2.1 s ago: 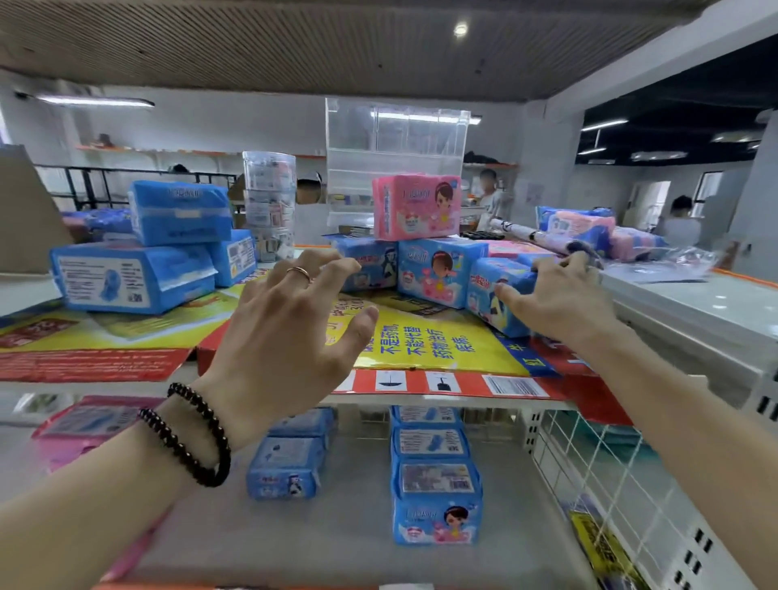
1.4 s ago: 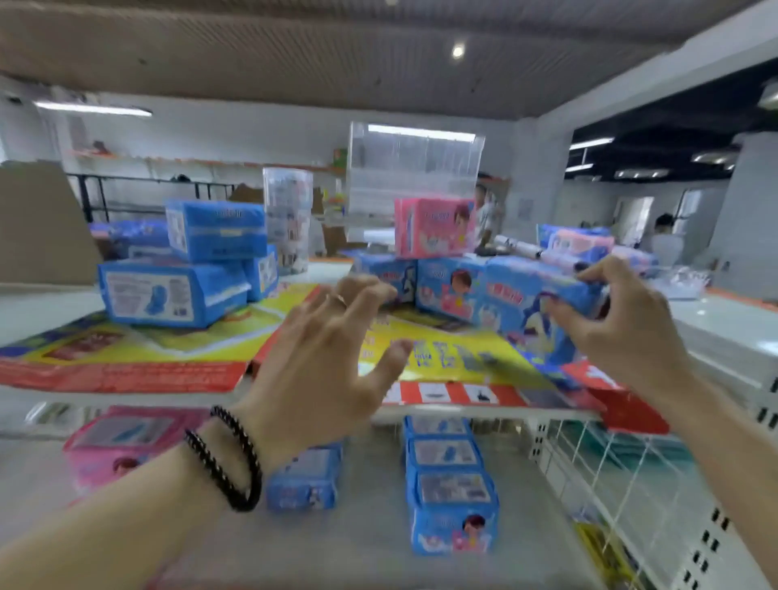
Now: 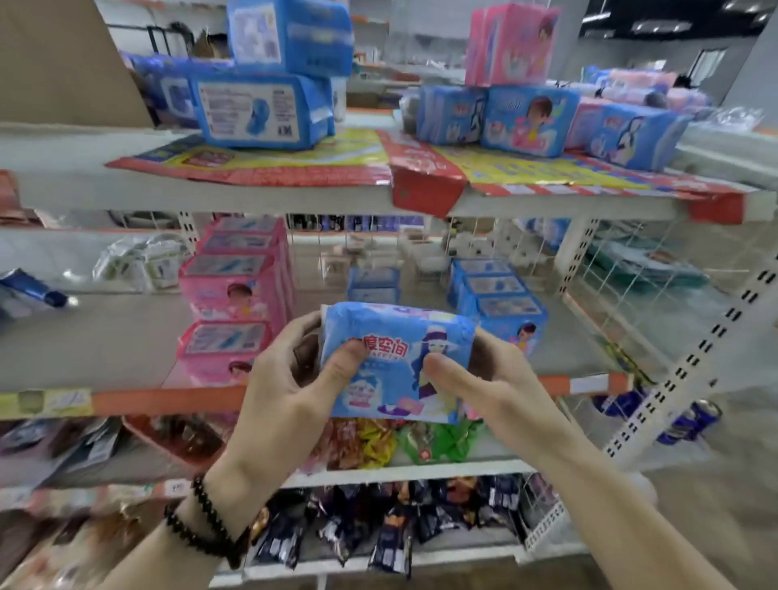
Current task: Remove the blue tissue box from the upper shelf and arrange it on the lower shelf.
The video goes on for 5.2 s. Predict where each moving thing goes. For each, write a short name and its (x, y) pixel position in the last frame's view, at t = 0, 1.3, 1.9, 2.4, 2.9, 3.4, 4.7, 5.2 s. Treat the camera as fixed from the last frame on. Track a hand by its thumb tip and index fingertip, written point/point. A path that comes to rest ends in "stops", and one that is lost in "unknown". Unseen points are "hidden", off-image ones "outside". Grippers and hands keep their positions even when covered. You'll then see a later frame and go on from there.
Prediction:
small light-blue tissue pack with red lettering: (396, 364) (419, 378) (371, 344) (375, 335) (375, 327) (377, 325) (385, 341) (387, 324)
left hand: (367, 343)/(357, 315) (399, 362)/(393, 394) (357, 350)/(356, 342) (357, 347)/(358, 327) (354, 339)/(356, 316) (356, 334)/(357, 313) (361, 320)/(360, 336) (363, 317)/(359, 315)
right hand: (427, 363)/(417, 346) (436, 365)/(439, 367) (391, 338)/(388, 337) (395, 342)/(395, 336) (397, 337)/(395, 325) (397, 332)/(400, 321) (408, 319)/(411, 336) (418, 323)/(411, 311)

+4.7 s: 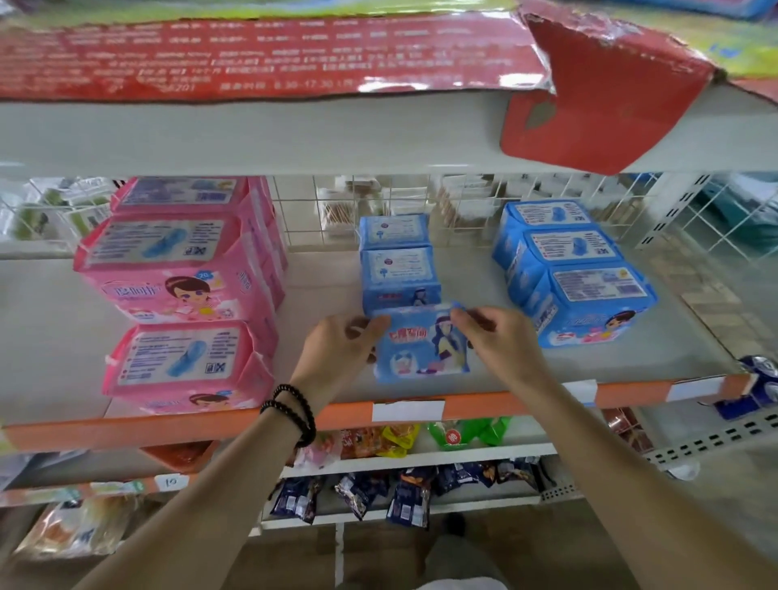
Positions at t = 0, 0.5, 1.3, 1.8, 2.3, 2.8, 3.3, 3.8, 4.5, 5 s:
small light-blue tissue pack with red lettering: (419, 342) (428, 328) (417, 323) (416, 336) (404, 315) (404, 316) (400, 309) stops
left hand: (384, 313)/(383, 334) (391, 320)/(383, 315) (375, 351)/(371, 330) (390, 364)/(377, 353) (367, 346)/(356, 337) (370, 346)/(358, 336) (365, 368)/(352, 341) (469, 469)/(423, 418) (557, 581)/(481, 480) (431, 563)/(379, 461)
right hand: (454, 310)/(456, 332) (474, 324)/(467, 311) (466, 360)/(463, 326) (446, 353)/(455, 350) (428, 340)/(434, 327) (430, 338)/(440, 330) (429, 358)/(468, 310) (533, 465)/(550, 380) (627, 563)/(588, 446) (526, 547)/(519, 422)

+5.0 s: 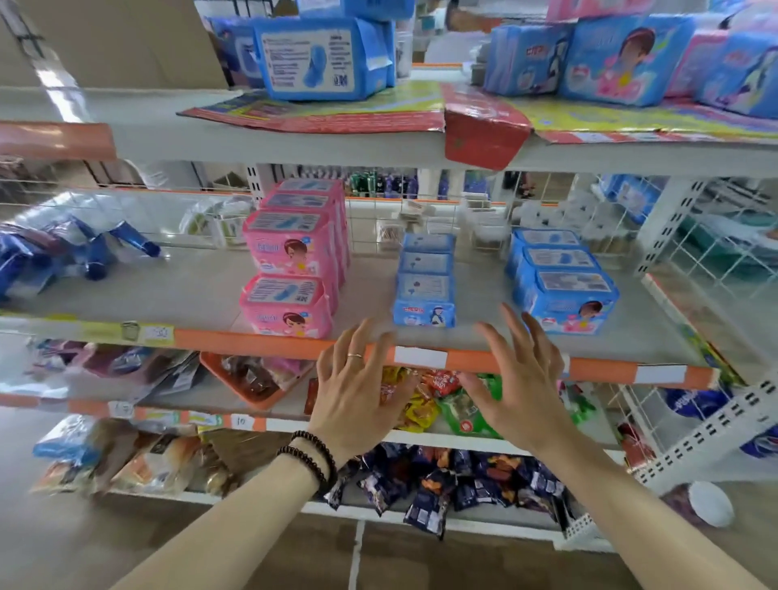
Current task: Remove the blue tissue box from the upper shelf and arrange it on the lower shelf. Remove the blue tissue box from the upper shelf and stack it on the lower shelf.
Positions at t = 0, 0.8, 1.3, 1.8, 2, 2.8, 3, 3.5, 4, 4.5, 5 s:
large blue tissue pack with cartoon girl: (357, 8) (357, 8) (357, 8) (357, 8) (357, 8) (357, 8) (357, 8) outside outside outside outside
left hand: (411, 377)/(391, 336) (447, 402)/(432, 368) (566, 330)/(539, 275) (663, 230)/(611, 174) (656, 173)/(614, 104) outside outside outside outside outside outside
right hand: (464, 371)/(477, 324) (502, 391)/(518, 349) (605, 328)/(627, 264) (758, 232)/(769, 137) outside outside outside outside outside outside outside

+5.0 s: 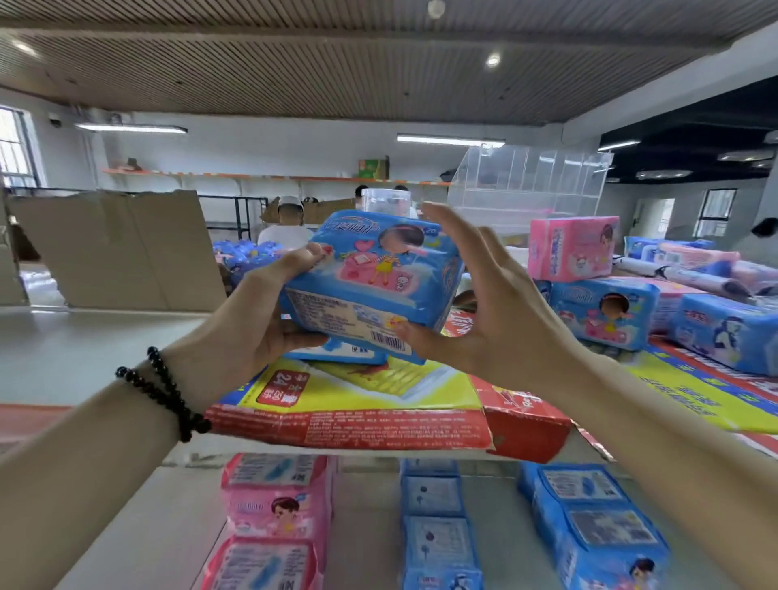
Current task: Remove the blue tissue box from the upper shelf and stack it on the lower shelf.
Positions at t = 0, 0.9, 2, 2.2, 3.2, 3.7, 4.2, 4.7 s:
large blue tissue pack with cartoon girl: (372, 282) (496, 371) outside outside outside outside outside outside
left hand: (316, 244)/(329, 254) (493, 389)/(508, 405) outside outside outside outside unknown
right hand: (404, 330)/(426, 209) outside/(757, 343) outside outside outside outside outside outside

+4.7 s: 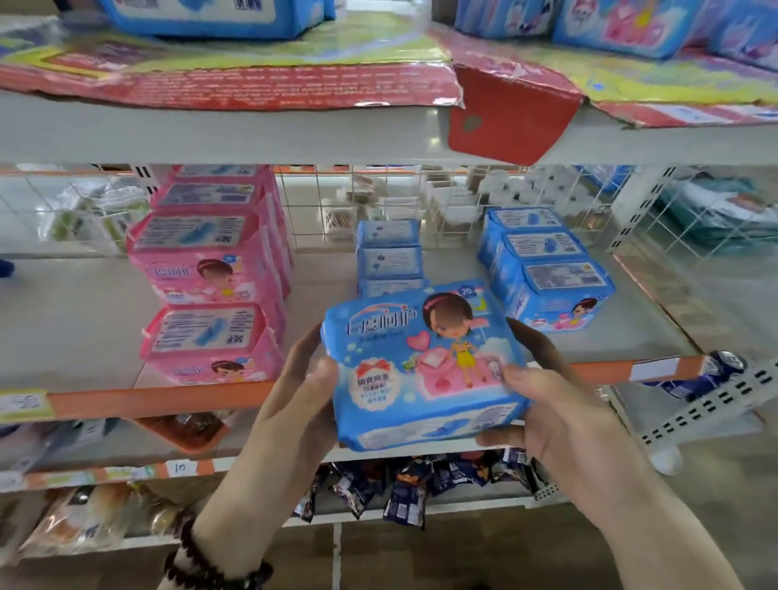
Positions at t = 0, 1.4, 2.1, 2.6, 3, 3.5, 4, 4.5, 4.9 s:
large blue tissue pack with cartoon girl: (425, 364) (616, 389) (611, 368) (539, 356) (579, 354) (614, 330) (585, 318) (579, 315) (574, 319)
left hand: (346, 379)/(344, 317) (690, 415)/(618, 331) (623, 361)/(576, 333) (511, 356)/(512, 346) (562, 354)/(544, 333) (612, 349)/(566, 296) (573, 345)/(533, 297) (564, 345)/(528, 294) (558, 349)/(517, 302)
right hand: (515, 407)/(484, 321) (633, 423)/(652, 390) (689, 401)/(609, 345) (603, 346)/(578, 318) (634, 367)/(612, 328) (638, 367)/(633, 331) (615, 352)/(611, 317) (606, 344)/(601, 316) (602, 345)/(600, 316)

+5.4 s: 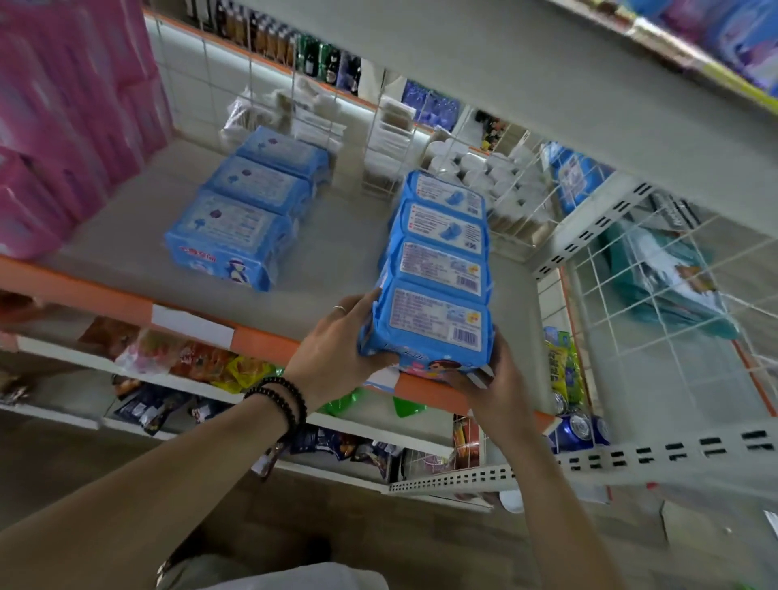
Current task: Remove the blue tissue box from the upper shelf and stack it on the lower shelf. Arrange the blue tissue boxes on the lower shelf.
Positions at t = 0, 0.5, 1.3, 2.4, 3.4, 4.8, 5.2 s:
small light-blue tissue pack with red lettering: (227, 240) (227, 240) (227, 240) (227, 240) (227, 240) (240, 246) (244, 251)
left hand: (400, 355)/(384, 283) (404, 353)/(389, 255) (411, 245)/(430, 263) (412, 205)/(412, 205) (263, 254)/(257, 219) (231, 124)/(262, 162) (214, 134)/(251, 170)
right hand: (442, 373)/(475, 324) (425, 358)/(489, 288) (482, 274)/(468, 267) (520, 233)/(502, 237) (447, 263)/(477, 222) (301, 160)/(283, 175) (294, 156)/(323, 182)

